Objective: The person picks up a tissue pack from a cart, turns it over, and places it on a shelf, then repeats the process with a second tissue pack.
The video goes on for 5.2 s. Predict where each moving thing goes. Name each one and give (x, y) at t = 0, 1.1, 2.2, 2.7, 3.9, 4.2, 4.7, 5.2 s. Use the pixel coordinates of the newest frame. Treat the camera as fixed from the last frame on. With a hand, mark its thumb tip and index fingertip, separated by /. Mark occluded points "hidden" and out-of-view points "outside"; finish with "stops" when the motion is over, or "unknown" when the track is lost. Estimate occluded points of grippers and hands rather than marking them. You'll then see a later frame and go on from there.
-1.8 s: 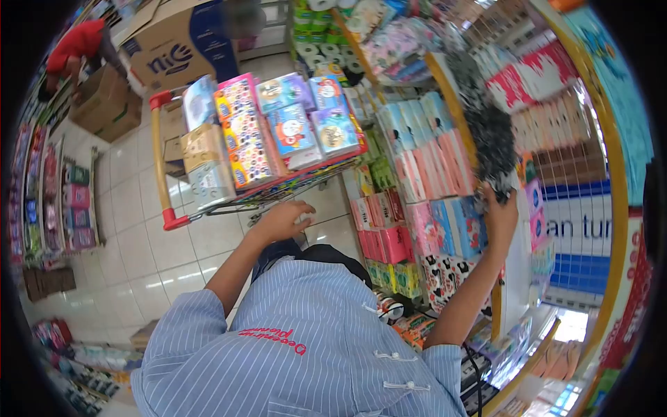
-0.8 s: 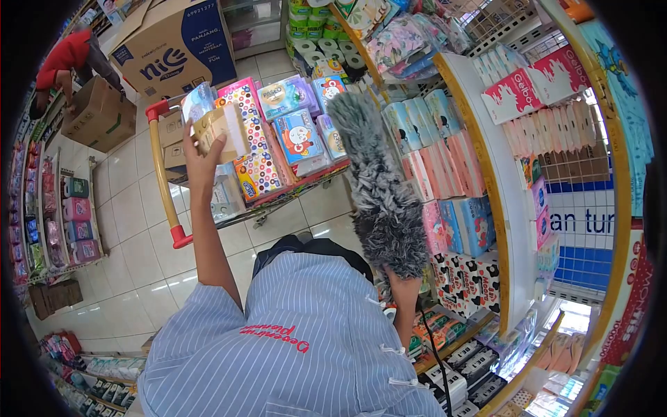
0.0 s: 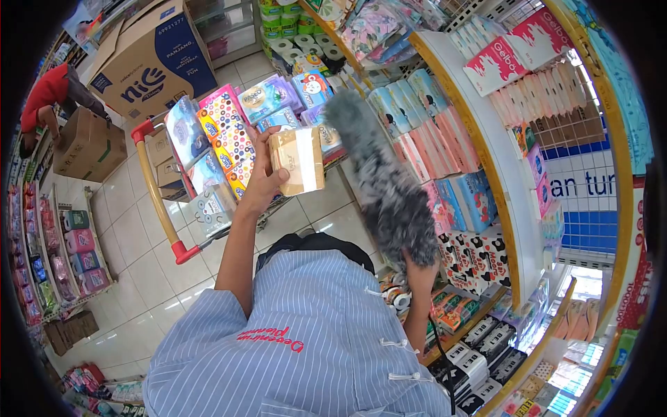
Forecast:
gray feather duster: (387, 188) (377, 202) (356, 213) (383, 208) (357, 225) (394, 211) (418, 202) (403, 207)
tan Molang tissue pack: (297, 161) (308, 158) (306, 181) (335, 159) (349, 147) (331, 170) (329, 152) (334, 156)
left hand: (288, 171)/(279, 129) (273, 158)/(306, 137) (300, 144)/(320, 138) (306, 137)/(328, 138) (331, 204)/(341, 134) (327, 207)/(333, 141) (310, 139)/(325, 133) (301, 147)/(334, 137)
right hand: (402, 251)/(413, 244) (389, 258)/(397, 251) (385, 281)/(397, 269) (390, 276)/(403, 267) (402, 288)/(411, 278) (407, 276)/(410, 276) (411, 267)/(417, 267) (397, 269)/(407, 265)

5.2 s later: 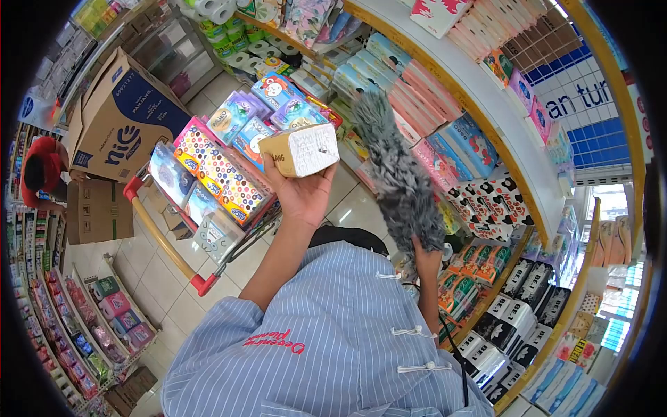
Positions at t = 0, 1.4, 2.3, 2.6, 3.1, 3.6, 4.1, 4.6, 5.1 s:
gray feather duster: (397, 175) (368, 178) (378, 197) (388, 178) (359, 202) (366, 193) (382, 173) (349, 198) (351, 148)
tan Molang tissue pack: (300, 151) (292, 170) (298, 170) (306, 161) (295, 172) (285, 182) (281, 154) (286, 171) (290, 186)
left hand: (263, 154)/(295, 133) (260, 168)/(287, 154) (302, 176)/(290, 154) (314, 179)/(284, 145) (305, 182)/(277, 147) (250, 193)/(282, 157) (253, 161)/(280, 141) (259, 161)/(285, 145) (273, 185)/(292, 175)
right hand: (410, 240)/(419, 232) (410, 250)/(417, 241) (406, 243)/(413, 237) (420, 248)/(427, 244) (414, 252)/(423, 243) (409, 245)/(412, 239) (410, 246)/(415, 244) (404, 249)/(416, 237) (380, 196)/(387, 190)

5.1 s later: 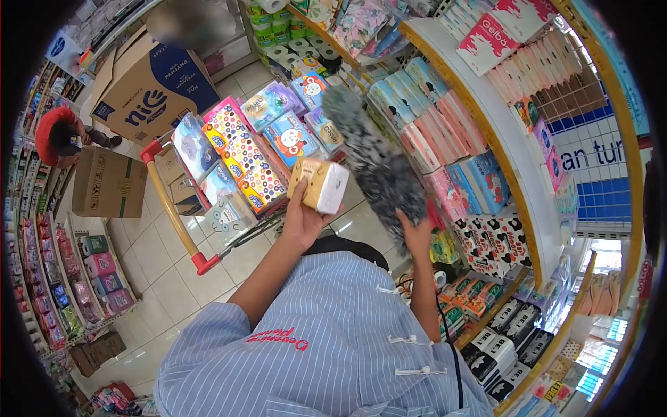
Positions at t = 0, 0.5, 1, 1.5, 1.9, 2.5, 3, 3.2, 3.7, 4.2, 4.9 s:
gray feather duster: (378, 162) (319, 105) (325, 115) stops
tan Molang tissue pack: (319, 185) (312, 197) (423, 208) (525, 292) (564, 341) (567, 366) (568, 368) stops
left hand: (303, 180)/(321, 174) (303, 197)/(310, 190) (409, 216)/(399, 169) (502, 287)/(510, 258) (555, 332)/(564, 317) (566, 357)/(572, 359) (561, 364)/(564, 363) (562, 361)/(567, 361) (562, 365)/(565, 365) (560, 366)/(566, 364) (556, 369)/(583, 360)
right hand: (398, 212)/(405, 208) (334, 157)/(345, 124) (426, 214)/(436, 188) (505, 308)/(511, 294) (518, 351)/(522, 336) (506, 358)/(507, 350) (507, 358)/(509, 351) (508, 357)/(510, 350) (511, 358)/(513, 350) (502, 368)/(504, 360) (489, 371)/(491, 362)

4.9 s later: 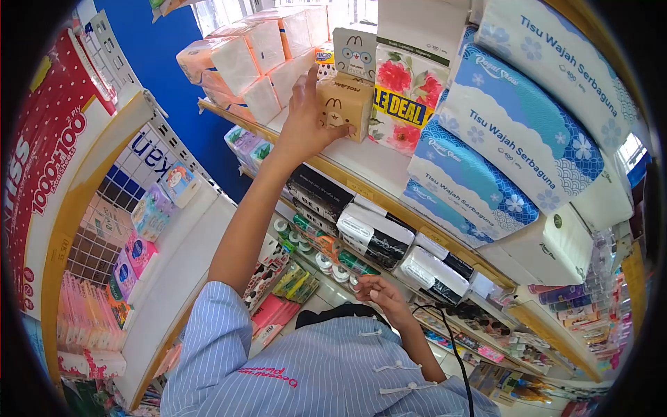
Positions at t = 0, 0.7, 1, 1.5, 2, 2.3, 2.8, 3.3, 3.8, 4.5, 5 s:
gray feather duster: outside outside outside outside (177, 407) (203, 361) (200, 397) (245, 404) (250, 396) outside (260, 416)
tan Molang tissue pack: (343, 107) (293, 150) hidden hidden hidden hidden hidden hidden hidden hidden hidden
left hand: (350, 130)/(315, 67) (253, 359)/(245, 336) outside outside outside outside outside outside outside outside outside
right hand: (372, 293)/(362, 281) (309, 330)/(301, 327) (257, 385)/(262, 391) outside (248, 416)/(242, 407) (272, 387)/(268, 370) (268, 404)/(261, 393) (292, 401)/(287, 392) (297, 393)/(293, 379) (315, 407)/(306, 403) (307, 406)/(299, 398)

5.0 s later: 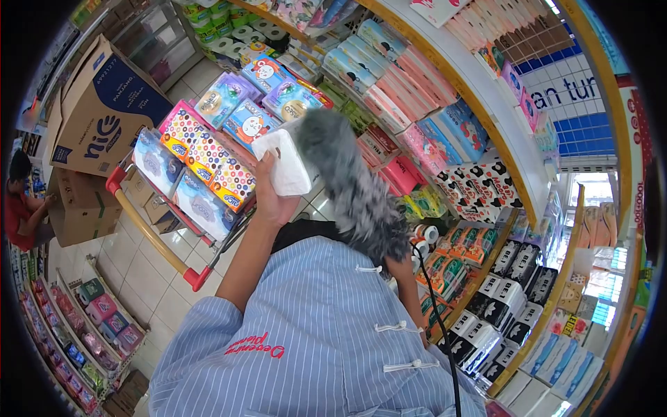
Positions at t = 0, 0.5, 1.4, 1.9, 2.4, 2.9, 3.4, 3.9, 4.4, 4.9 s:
gray feather duster: (354, 186) (366, 179) (368, 195) (348, 185) (328, 192) (321, 197) (331, 198) (353, 183) (354, 170) (300, 93)
pale gray Molang tissue pack: (283, 163) (303, 147) (298, 154) (284, 148) (297, 148) (296, 141) (296, 141) (274, 150) (280, 175) (272, 210)
left hand: (264, 152)/(288, 136) (270, 143)/(287, 137) (272, 158)/(288, 142) (267, 146)/(290, 138) (267, 157)/(281, 143) (254, 151)/(287, 140) (252, 148)/(285, 134) (235, 165)/(284, 139) (233, 191)/(276, 164) (234, 223)/(258, 195)
right hand: (380, 252)/(386, 241) (388, 248)/(392, 238) (385, 247)/(391, 235) (376, 258)/(380, 245) (373, 258)/(381, 244) (374, 257)/(380, 240) (377, 254)/(388, 239) (385, 247)/(391, 236) (376, 231)/(381, 222) (312, 126)/(326, 107)

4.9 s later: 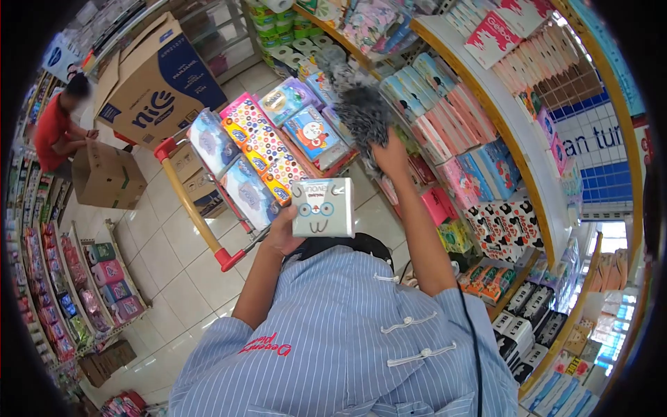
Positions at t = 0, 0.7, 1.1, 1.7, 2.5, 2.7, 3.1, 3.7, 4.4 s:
gray feather duster: (361, 109) (336, 107) (336, 107) (336, 107) hidden hidden hidden hidden hidden
pale gray Molang tissue pack: (322, 207) (345, 192) (453, 210) (519, 286) (549, 337) (576, 330) (598, 342) (593, 348) (595, 350)
left hand: (291, 207)/(314, 190) (321, 191)/(335, 180) (453, 219)/(448, 179) (513, 281)/(518, 262) (546, 332)/(559, 325) (575, 330)/(582, 320) (599, 341)/(604, 333) (588, 351)/(595, 343) (583, 355)/(601, 350)
right hand: (369, 140)/(383, 126) (396, 183)/(405, 155) (458, 232)/(459, 212) (535, 292)/(535, 284) (541, 349)/(544, 356) (541, 351)/(544, 352) (524, 341)/(526, 337) (520, 347)/(520, 342) (519, 345)/(518, 339)

